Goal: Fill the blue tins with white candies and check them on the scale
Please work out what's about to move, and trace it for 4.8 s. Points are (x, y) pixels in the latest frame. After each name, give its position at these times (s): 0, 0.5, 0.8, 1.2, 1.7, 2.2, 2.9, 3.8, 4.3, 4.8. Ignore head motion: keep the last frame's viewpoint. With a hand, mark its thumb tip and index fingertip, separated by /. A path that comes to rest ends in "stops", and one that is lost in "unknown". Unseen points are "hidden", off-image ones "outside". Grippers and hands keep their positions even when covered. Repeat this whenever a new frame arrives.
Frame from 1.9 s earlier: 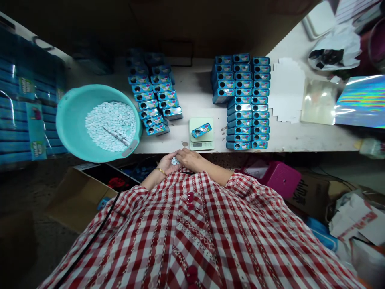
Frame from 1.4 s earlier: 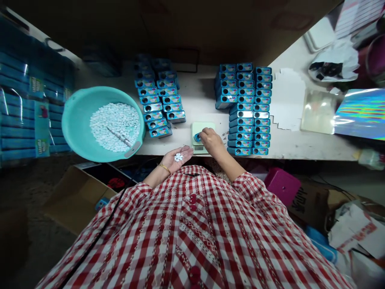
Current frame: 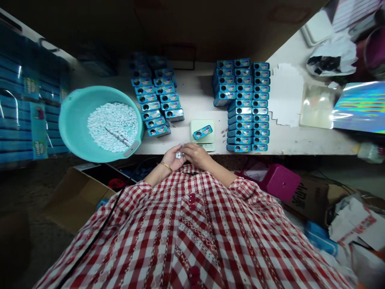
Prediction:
blue candy tin: (203, 132) (203, 132) (203, 132) (203, 132) (199, 132) (172, 120) stops
blue candy tin: (227, 96) (227, 96) (227, 96) (227, 96) (227, 96) (227, 96) (203, 128) (200, 132) stops
handful of white candies: (179, 155) (185, 148) (180, 148) (165, 150) (163, 152) (159, 156) (175, 152) (176, 154) (173, 165) (175, 163)
left hand: (182, 146)/(187, 143) (189, 141)/(192, 136) (182, 142)/(187, 137) (168, 146)/(169, 138) (166, 149)/(167, 142) (163, 150)/(163, 144) (178, 147)/(180, 143) (180, 149)/(183, 144) (174, 150)/(184, 151) (179, 152)/(187, 150)
right hand: (183, 155)/(177, 153) (194, 141)/(189, 140) (200, 135)/(196, 132) (213, 133)/(214, 121) (207, 137)/(201, 127) (180, 123)/(177, 116) (207, 129)/(205, 131) (201, 134)/(197, 132) (177, 163)/(175, 163) (179, 163)/(174, 160)

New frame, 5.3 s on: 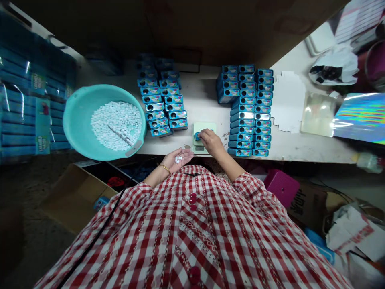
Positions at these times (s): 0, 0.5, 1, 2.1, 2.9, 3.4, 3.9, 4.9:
handful of white candies: (179, 159) (178, 160) (178, 162) hidden hidden hidden hidden (177, 146)
left hand: (181, 149)/(190, 149) (177, 149)/(190, 149) (179, 151)/(188, 150) (173, 146)/(188, 147) (137, 129)/(135, 127) (143, 129)/(138, 127) unknown
right hand: (201, 137)/(197, 136) (177, 165)/(174, 163) (181, 160)/(178, 160) (175, 163)/(173, 163) (214, 138)/(210, 138) (218, 145)/(215, 144) (211, 145)/(207, 144) (176, 157)/(174, 157)

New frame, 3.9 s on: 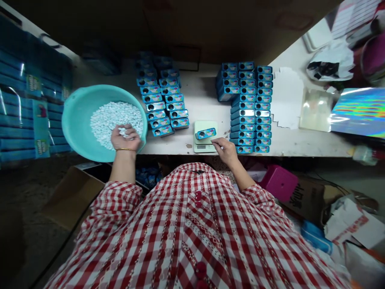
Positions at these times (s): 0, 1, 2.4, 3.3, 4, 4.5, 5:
blue candy tin: (206, 133) (206, 133) (206, 133) (196, 136) (181, 130) stops
blue candy tin: (232, 90) (232, 90) (232, 90) (232, 90) (233, 92) (204, 131) (207, 131)
handful of white candies: hidden (180, 145) (179, 157) (174, 153) (172, 152) (181, 147) (175, 162)
right hand: (214, 143)/(210, 143) (179, 156)/(177, 156) (184, 160)/(183, 160) (200, 139)/(196, 130) (229, 95)/(227, 95) (204, 136)/(200, 135) (180, 158)/(176, 156)

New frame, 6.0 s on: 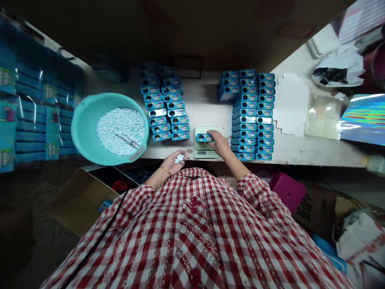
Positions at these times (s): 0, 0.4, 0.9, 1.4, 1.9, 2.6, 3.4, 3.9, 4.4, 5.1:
blue candy tin: (205, 137) (197, 146) (201, 144) (199, 88) (190, 76) stops
blue candy tin: (231, 90) (231, 90) (231, 90) (231, 90) (226, 83) (208, 138) stops
handful of white candies: (179, 159) (185, 150) (188, 148) (169, 155) (161, 157) (188, 153) (174, 170) (188, 163) (190, 158) (187, 165)
left hand: (181, 151)/(185, 151) (185, 141)/(188, 142) (189, 139)/(192, 141) (169, 147)/(172, 148) (162, 150)/(164, 149) (186, 147)/(190, 145) (175, 163)/(177, 161) (189, 156)/(192, 153) (191, 152)/(194, 148) (189, 159)/(192, 158)
right hand: (208, 142)/(207, 132) (203, 151)/(198, 140) (205, 148)/(202, 138) (203, 90)/(202, 82) (218, 85)/(216, 80) (207, 141)/(205, 141) (180, 169)/(178, 169) (197, 157)/(191, 157) (209, 139)/(204, 139) (208, 154)/(207, 154)

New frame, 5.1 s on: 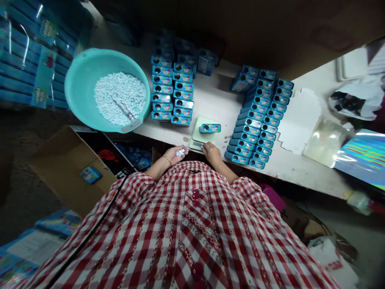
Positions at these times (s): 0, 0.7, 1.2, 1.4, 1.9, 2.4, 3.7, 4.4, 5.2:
handful of white candies: (180, 153) (181, 161) (185, 154) (189, 142) (177, 149) (176, 149) (192, 137) (187, 136) (175, 162)
left hand: (183, 147)/(186, 147) (185, 151)/(191, 150) (189, 147)/(193, 144) (191, 136)/(198, 133) (179, 143)/(185, 139) (178, 145)/(183, 139) (192, 128)/(197, 128) (189, 129)/(193, 127) (180, 160)/(182, 155)
right hand: (204, 147)/(203, 147) (186, 163)/(185, 162) (192, 154)/(189, 153) (205, 135)/(200, 135) (224, 134)/(219, 133) (217, 133)/(220, 122) (211, 139)/(205, 130) (213, 134)/(214, 126) (181, 160)/(178, 160)

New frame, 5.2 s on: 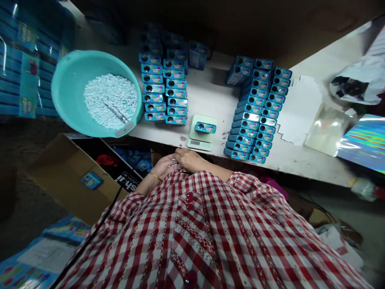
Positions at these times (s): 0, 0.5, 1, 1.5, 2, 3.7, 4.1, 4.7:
blue candy tin: (205, 128) (205, 128) (205, 128) (205, 128) (202, 128) (199, 61) stops
blue candy tin: (242, 71) (242, 71) (242, 71) (242, 71) (242, 71) (242, 71) (239, 73) (205, 126)
handful of white candies: (173, 163) (179, 152) (174, 150) (175, 149) (185, 142) (177, 144) (180, 143) (181, 144)
left hand: (178, 161)/(179, 155) (181, 151)/(186, 143) (179, 148)/(181, 142) (178, 144)/(180, 141) (188, 135)/(192, 135) (180, 138)/(183, 135) (183, 138)/(184, 135) (183, 140)/(186, 135)
right hand: (178, 161)/(176, 160) (195, 140)/(192, 141) (213, 122)/(211, 122) (210, 123)/(209, 122) (198, 132)/(194, 128) (245, 39)/(242, 44) (240, 75)/(236, 77) (196, 137)/(192, 133)

